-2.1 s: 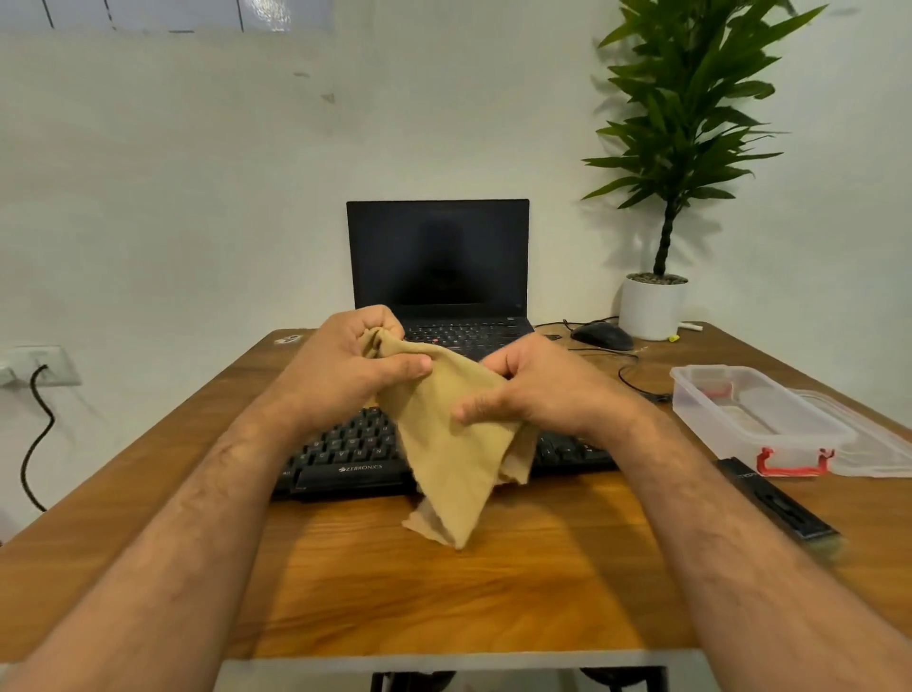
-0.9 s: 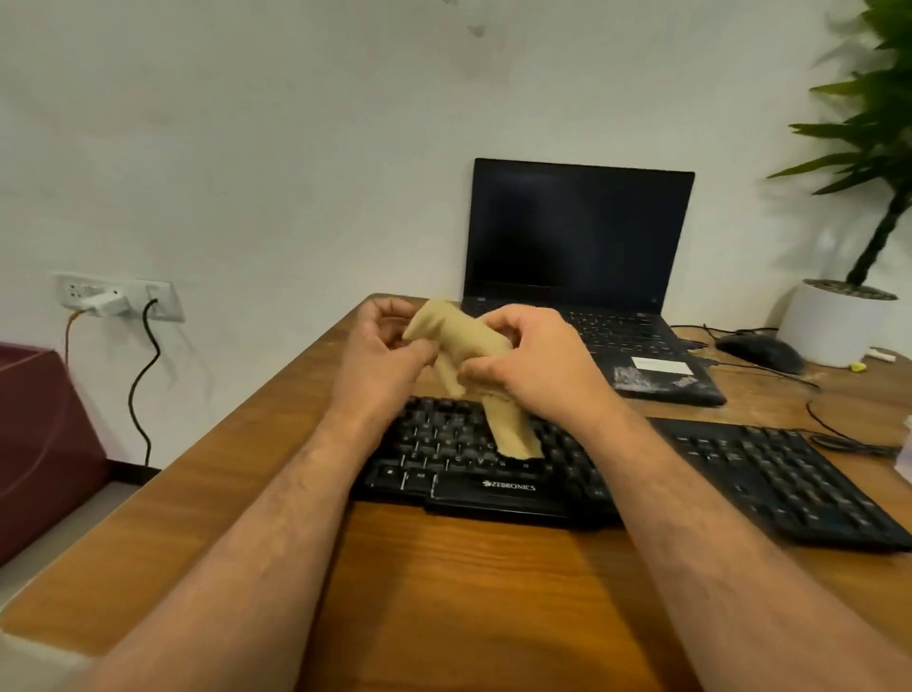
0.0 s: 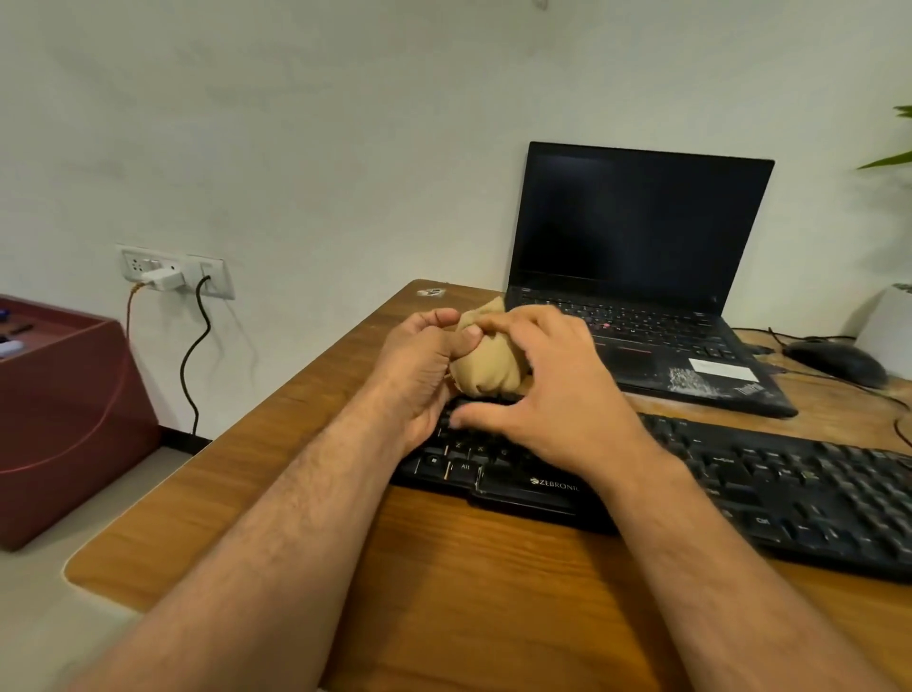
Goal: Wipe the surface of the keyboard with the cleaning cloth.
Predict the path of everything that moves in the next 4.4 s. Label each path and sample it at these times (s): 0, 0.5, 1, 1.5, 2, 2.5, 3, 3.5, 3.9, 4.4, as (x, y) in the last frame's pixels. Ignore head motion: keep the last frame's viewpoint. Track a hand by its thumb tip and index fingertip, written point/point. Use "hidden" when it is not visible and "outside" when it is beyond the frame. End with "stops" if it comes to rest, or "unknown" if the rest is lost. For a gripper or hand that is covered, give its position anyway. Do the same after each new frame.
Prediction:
beige cleaning cloth: (489, 354) (455, 372) (443, 424) (442, 405) (420, 420) (447, 383) (457, 379) (443, 409) (449, 403) (472, 391)
left hand: (480, 336)/(463, 313) (423, 371)/(417, 379) (422, 375)/(424, 382) (408, 378)/(420, 383) (408, 378)/(425, 379) (415, 379)/(421, 382) (424, 369)/(415, 371) (425, 370)/(420, 376) (419, 371)/(418, 373) (427, 373)/(421, 378)
right hand: (451, 410)/(469, 326) (458, 373)/(466, 354) (459, 443)/(402, 422) (432, 404)/(404, 372) (410, 423)/(387, 396) (458, 381)/(447, 382) (477, 377)/(450, 370) (452, 408)/(428, 396) (470, 407)/(433, 401) (491, 395)/(463, 384)

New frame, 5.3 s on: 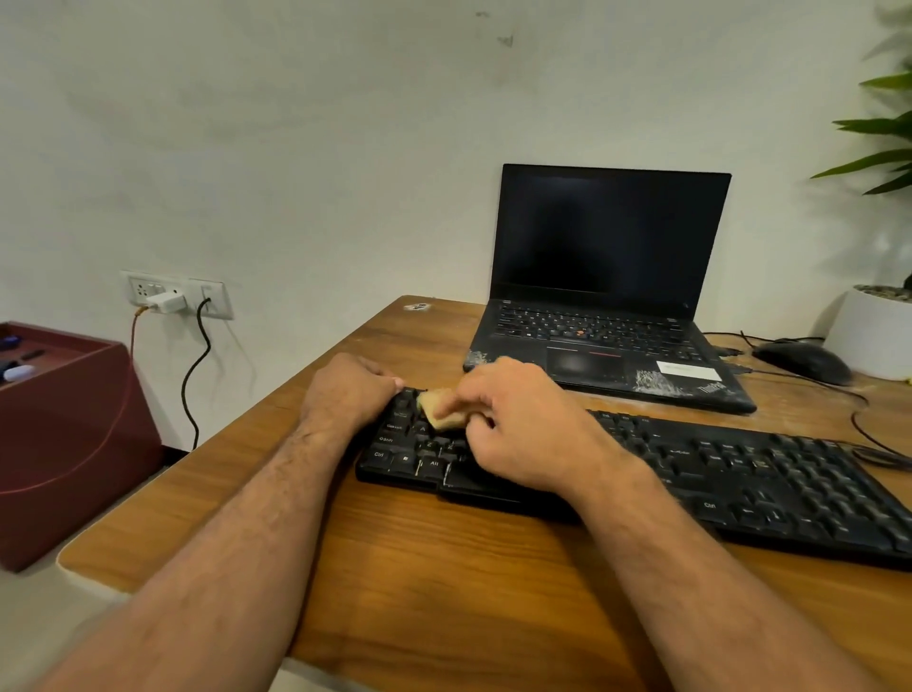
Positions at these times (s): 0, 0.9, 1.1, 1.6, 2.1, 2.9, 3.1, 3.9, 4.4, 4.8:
beige cleaning cloth: (443, 408) (442, 399) (452, 390) (418, 423) (469, 394) (482, 382) (464, 392) (429, 443) (496, 417) (495, 416)
left hand: (402, 379)/(400, 386) (402, 379)/(401, 387) (402, 378)/(399, 387) (404, 381)/(402, 386) (406, 378)/(401, 384) (462, 420)/(439, 341) (453, 518)/(435, 349) (455, 507)/(419, 345) stops
right hand: (474, 417)/(426, 413) (452, 410)/(431, 402) (470, 400)/(446, 399) (433, 425)/(408, 414) (487, 406)/(472, 391) (479, 385)/(473, 352) (465, 394)/(447, 373) (444, 451)/(406, 436) (530, 441)/(468, 422) (473, 401)/(491, 373)

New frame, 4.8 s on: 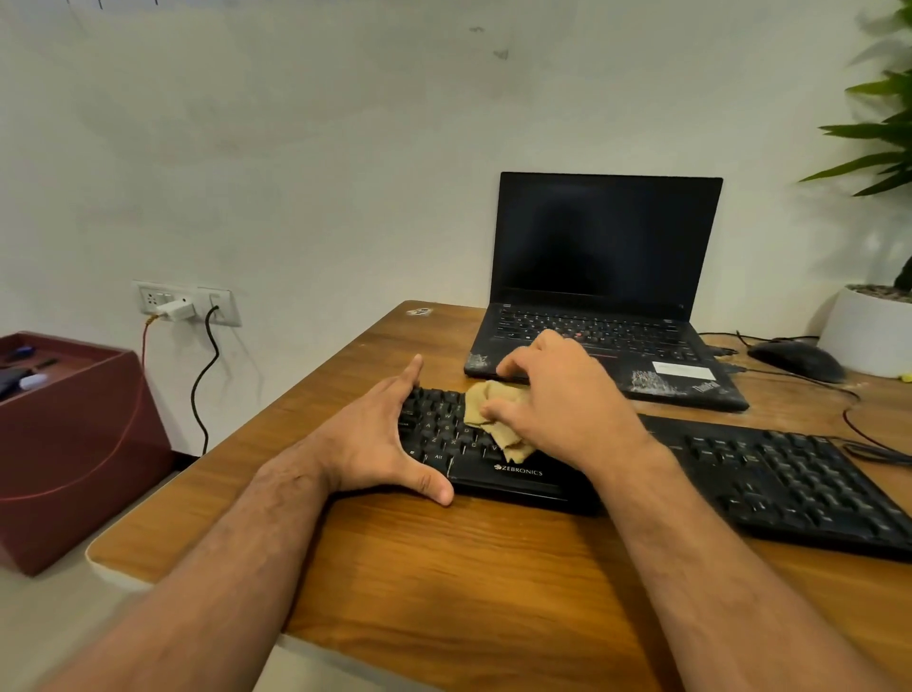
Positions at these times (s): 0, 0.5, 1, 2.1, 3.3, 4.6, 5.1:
beige cleaning cloth: (494, 414) (462, 411) (436, 460) (484, 399) (472, 412) (510, 394) (497, 407)
left hand: (457, 498)/(420, 352) (459, 500)/(423, 349) (457, 502)/(421, 348) (469, 508)/(438, 347) (472, 493)/(435, 347) (485, 495)/(460, 351) (480, 504)/(465, 355)
right hand: (473, 400)/(490, 373) (464, 415)/(441, 392) (437, 458)/(408, 441) (505, 395)/(479, 375) (485, 403)/(453, 398) (531, 394)/(504, 386) (506, 388)/(484, 389)

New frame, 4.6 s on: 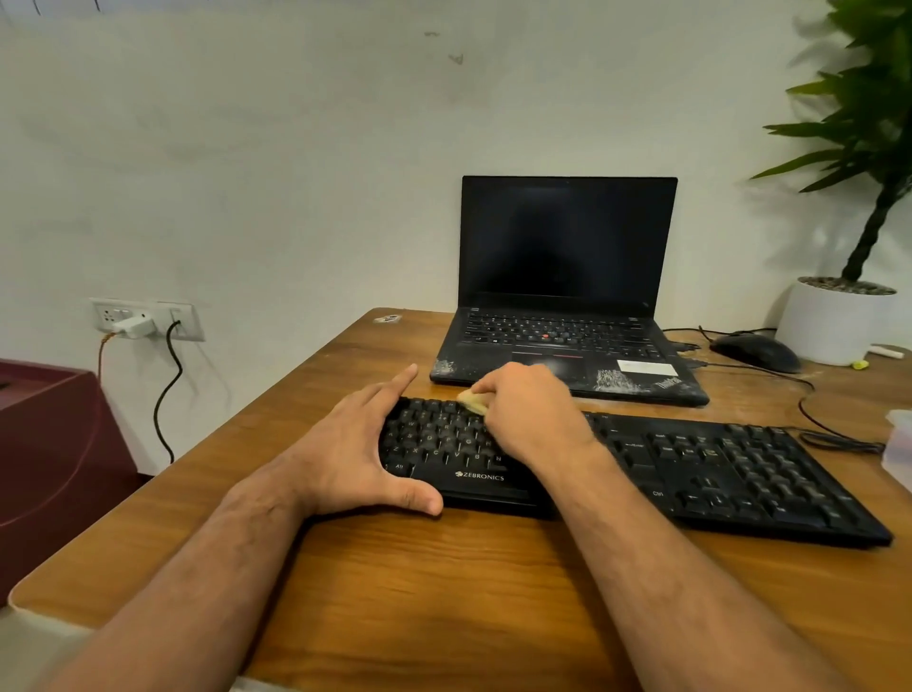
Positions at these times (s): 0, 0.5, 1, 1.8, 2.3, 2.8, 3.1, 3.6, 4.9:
beige cleaning cloth: (473, 401) (460, 415) (435, 417) (435, 447) (446, 419) (486, 395) (454, 417) (488, 392) (413, 462)
left hand: (443, 508)/(419, 360) (440, 517)/(425, 363) (438, 521)/(422, 357) (436, 478)/(412, 348) (440, 493)/(421, 356) (440, 489)/(426, 366) (438, 492)/(427, 367) (438, 492)/(426, 367) (432, 513)/(428, 367)
right hand: (494, 400)/(468, 393) (468, 394)/(447, 397) (443, 397)/(427, 388) (437, 448)/(412, 436) (467, 407)/(438, 400) (499, 394)/(476, 387) (468, 402)/(444, 397) (509, 389)/(480, 378) (442, 458)/(397, 466)

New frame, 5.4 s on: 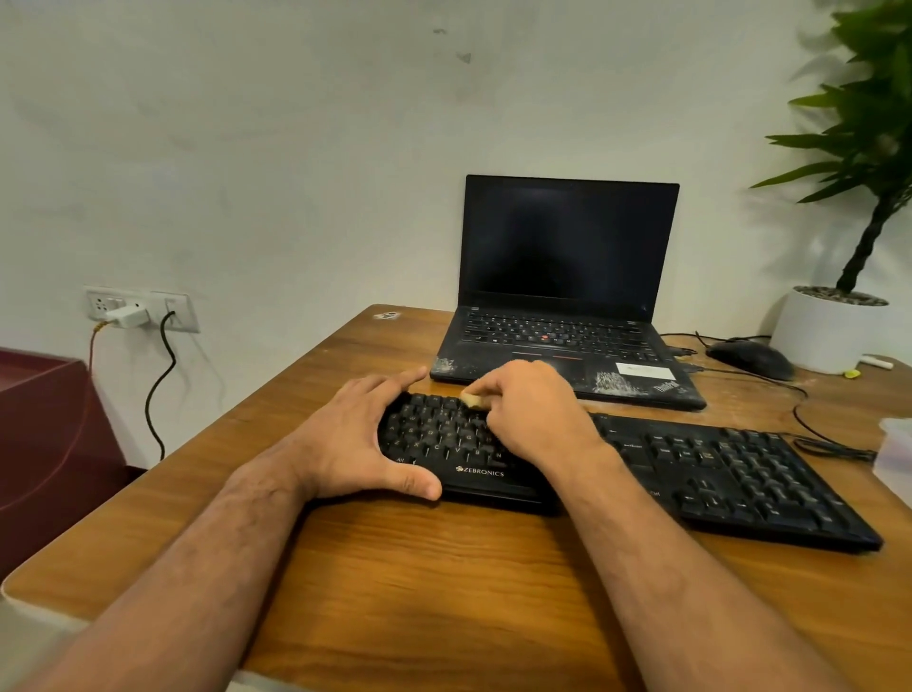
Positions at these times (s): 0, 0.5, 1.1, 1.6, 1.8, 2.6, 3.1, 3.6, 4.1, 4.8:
beige cleaning cloth: (475, 399) (494, 402) (464, 402) (445, 439) (492, 411) (417, 460) (486, 398) (482, 420) (510, 405) (543, 398)
left hand: (439, 491)/(427, 363) (438, 495)/(429, 364) (435, 512)/(433, 367) (438, 509)/(433, 368) (437, 507)/(431, 367) (436, 511)/(434, 369) (438, 491)/(429, 366) (442, 497)/(432, 369) (442, 494)/(431, 370) (461, 497)/(443, 364)
right hand: (496, 399)/(464, 386) (505, 393)/(478, 389) (478, 404)/(452, 376) (445, 435)/(430, 422) (504, 405)/(477, 402) (423, 446)/(396, 438) (508, 396)/(475, 390) (505, 409)/(473, 404) (526, 396)/(492, 395) (559, 401)/(531, 388)

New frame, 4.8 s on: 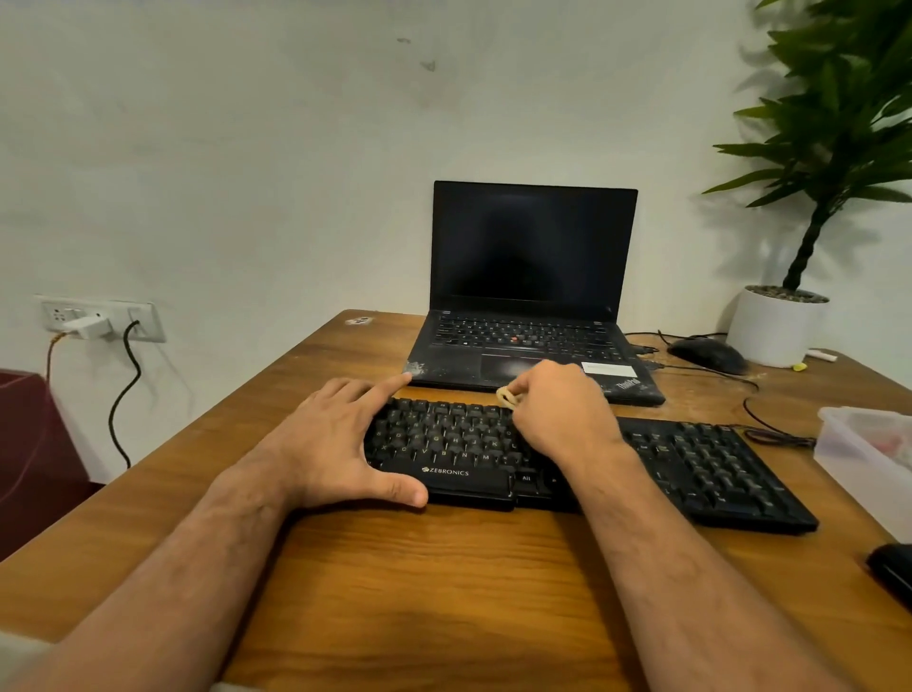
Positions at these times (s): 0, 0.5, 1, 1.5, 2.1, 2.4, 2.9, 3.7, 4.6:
beige cleaning cloth: (507, 397) (492, 398) (517, 397) (445, 434) (408, 438) (425, 429) (420, 428) (487, 425) (478, 456)
left hand: (424, 495)/(408, 366) (424, 498)/(407, 367) (422, 498)/(407, 364) (413, 511)/(406, 369) (416, 505)/(407, 369) (421, 489)/(406, 367) (422, 492)/(406, 368) (415, 499)/(403, 371) (418, 500)/(405, 373)
right hand: (522, 399)/(496, 387) (508, 396)/(478, 390) (530, 394)/(504, 387) (457, 428)/(423, 428) (407, 428)/(387, 417) (433, 413)/(410, 409) (410, 429)/(402, 418) (482, 418)/(456, 413) (508, 456)/(459, 452)

